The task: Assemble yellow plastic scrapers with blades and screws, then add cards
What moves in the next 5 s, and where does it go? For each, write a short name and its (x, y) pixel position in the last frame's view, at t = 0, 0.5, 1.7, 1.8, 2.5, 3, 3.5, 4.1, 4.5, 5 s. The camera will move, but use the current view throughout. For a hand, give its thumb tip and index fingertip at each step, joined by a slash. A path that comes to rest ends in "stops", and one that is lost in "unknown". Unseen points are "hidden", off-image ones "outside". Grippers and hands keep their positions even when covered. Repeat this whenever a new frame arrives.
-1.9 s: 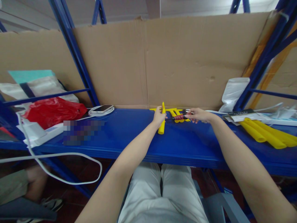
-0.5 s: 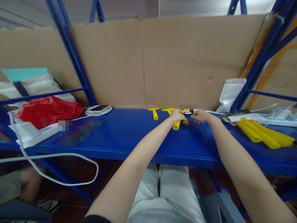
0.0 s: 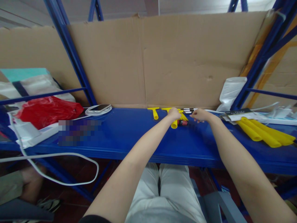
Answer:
yellow plastic scraper: (175, 121) hidden (175, 120) (175, 120) (176, 120) (176, 121) (176, 120) (175, 121) (174, 121) (171, 116)
black and white packaging card: hidden hidden hidden hidden hidden (189, 110) (189, 106) (189, 101) (190, 99) (188, 101)
right hand: (190, 116)/(192, 120) (189, 116)/(191, 120) (193, 107)/(196, 108) stops

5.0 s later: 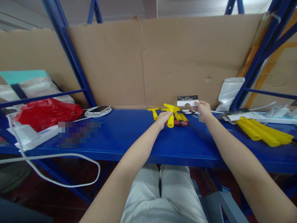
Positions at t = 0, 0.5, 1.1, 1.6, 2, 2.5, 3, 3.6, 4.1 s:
yellow plastic scraper: (171, 117) (160, 112) (159, 111) (180, 122) (184, 120) (184, 121) (182, 123) (173, 117) (174, 113)
black and white packaging card: (187, 101) (181, 105) (172, 109) (172, 106) (173, 107) (172, 113) (170, 113) (167, 112) (168, 109)
left hand: (172, 113)/(173, 115) (155, 106)/(157, 109) (158, 106)/(160, 108) (169, 108)/(171, 108) (165, 101)/(170, 105) (168, 112)/(167, 108) (164, 113)/(164, 108) (161, 111)/(161, 107) (162, 109)/(161, 107)
right hand: (194, 102)/(195, 103) (187, 105)/(188, 105) (177, 107)/(180, 109) (178, 104)/(179, 106) (180, 105)/(179, 107) (178, 109)/(178, 109) (174, 112)/(175, 108) (171, 117)/(169, 115) (175, 115)/(169, 112)

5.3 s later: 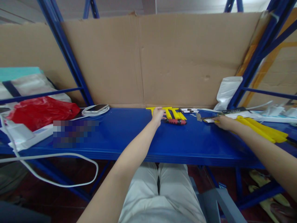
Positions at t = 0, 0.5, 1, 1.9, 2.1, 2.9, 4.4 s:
yellow plastic scraper: (218, 123) (215, 121) (230, 128) stops
yellow plastic scraper handle: (168, 113) (168, 113) (168, 113) (168, 113) (167, 113) (170, 109) (162, 116)
left hand: (165, 111)/(163, 107) (164, 111)/(163, 107) (164, 112)/(164, 108) (173, 117)/(172, 118) (171, 117)/(171, 117) (163, 109)/(165, 108) (168, 115)/(170, 113)
right hand: (215, 122)/(211, 122) (213, 119)/(210, 118) (201, 113)/(199, 113) (192, 109)/(190, 109) (192, 109)/(191, 109) (189, 110)/(187, 110) (177, 110)/(173, 106)

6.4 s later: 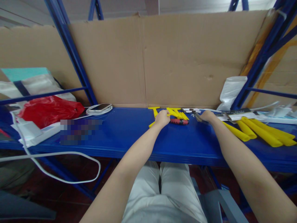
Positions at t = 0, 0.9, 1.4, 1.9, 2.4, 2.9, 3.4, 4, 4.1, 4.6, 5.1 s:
yellow plastic scraper handle: (162, 118) (164, 118) (165, 119) (165, 118) (165, 118) (166, 118) (169, 119) (169, 119) stops
metal scraper blade: (198, 118) (181, 110) (180, 110) (179, 111) (180, 111) (181, 112) (187, 114) (188, 114) (188, 114) (186, 113) (185, 114)
left hand: (168, 116)/(169, 114) (170, 116)/(172, 114) (173, 116)/(174, 115) (173, 116)/(177, 110) (174, 116)/(179, 111) (175, 117)/(180, 111) (180, 118)/(185, 113) (180, 118)/(186, 113) (179, 118)/(186, 114) (178, 117)/(185, 113) (177, 117)/(184, 114)
right hand: (197, 116)/(200, 117) (183, 112)/(186, 114) (181, 111)/(185, 113) (179, 113)/(183, 114) (181, 113)/(182, 115) (180, 115)/(184, 116) (183, 109)/(184, 111) (183, 109)/(185, 111) (183, 109)/(185, 111) (182, 108)/(186, 112) (181, 110)/(186, 113)

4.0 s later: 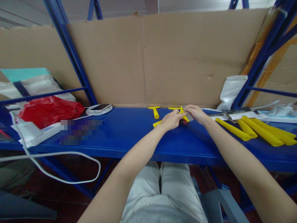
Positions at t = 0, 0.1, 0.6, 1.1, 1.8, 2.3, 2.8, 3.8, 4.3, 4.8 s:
metal scraper blade: (188, 114) (188, 114) (186, 113) (185, 114) (183, 112) (183, 112) (181, 111) (186, 114) (182, 112) (180, 112)
left hand: (180, 118)/(187, 113) (180, 118)/(187, 114) (179, 116)/(185, 113) (177, 116)/(184, 114) (175, 117)/(182, 112) (176, 116)/(182, 113) (175, 115)/(180, 111) (179, 117)/(183, 111) (176, 115)/(180, 110) (174, 115)/(177, 110)
right hand: (183, 108)/(185, 110) (183, 108)/(186, 110) (182, 108)/(186, 112) (181, 109)/(186, 113) (180, 107)/(184, 112) (181, 109)/(184, 113) (180, 114)/(184, 116) (181, 109)/(183, 112) (188, 108)/(187, 111) (187, 118)/(188, 120)

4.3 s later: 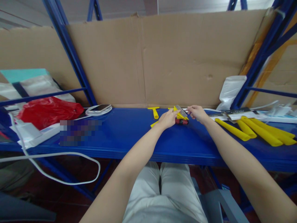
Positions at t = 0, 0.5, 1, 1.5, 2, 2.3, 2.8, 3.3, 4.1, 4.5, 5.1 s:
metal scraper blade: (182, 112) (179, 112) (179, 112) (179, 112) (180, 111) hidden hidden hidden (185, 120) stops
small yellow clamp plate: hidden (190, 115) (187, 112) (193, 111) (189, 108) (183, 111) (182, 114) stops
left hand: (176, 116)/(180, 111) (174, 115)/(177, 110) (174, 115)/(177, 110) (174, 116)/(178, 110) (174, 115)/(179, 111) (177, 117)/(181, 115) (177, 118)/(179, 119) (181, 117)/(179, 119) (181, 115)/(179, 120) (180, 115)/(179, 119) (180, 122)/(181, 116)
right hand: (188, 108)/(187, 111) (187, 118)/(188, 120) (191, 113)/(190, 114) (195, 106)/(193, 107) (189, 108)/(188, 106) (183, 109)/(183, 110) (181, 112)/(183, 110) (180, 112)/(182, 109) (180, 112)/(180, 109) (180, 112)/(180, 110) (180, 112)/(182, 110)

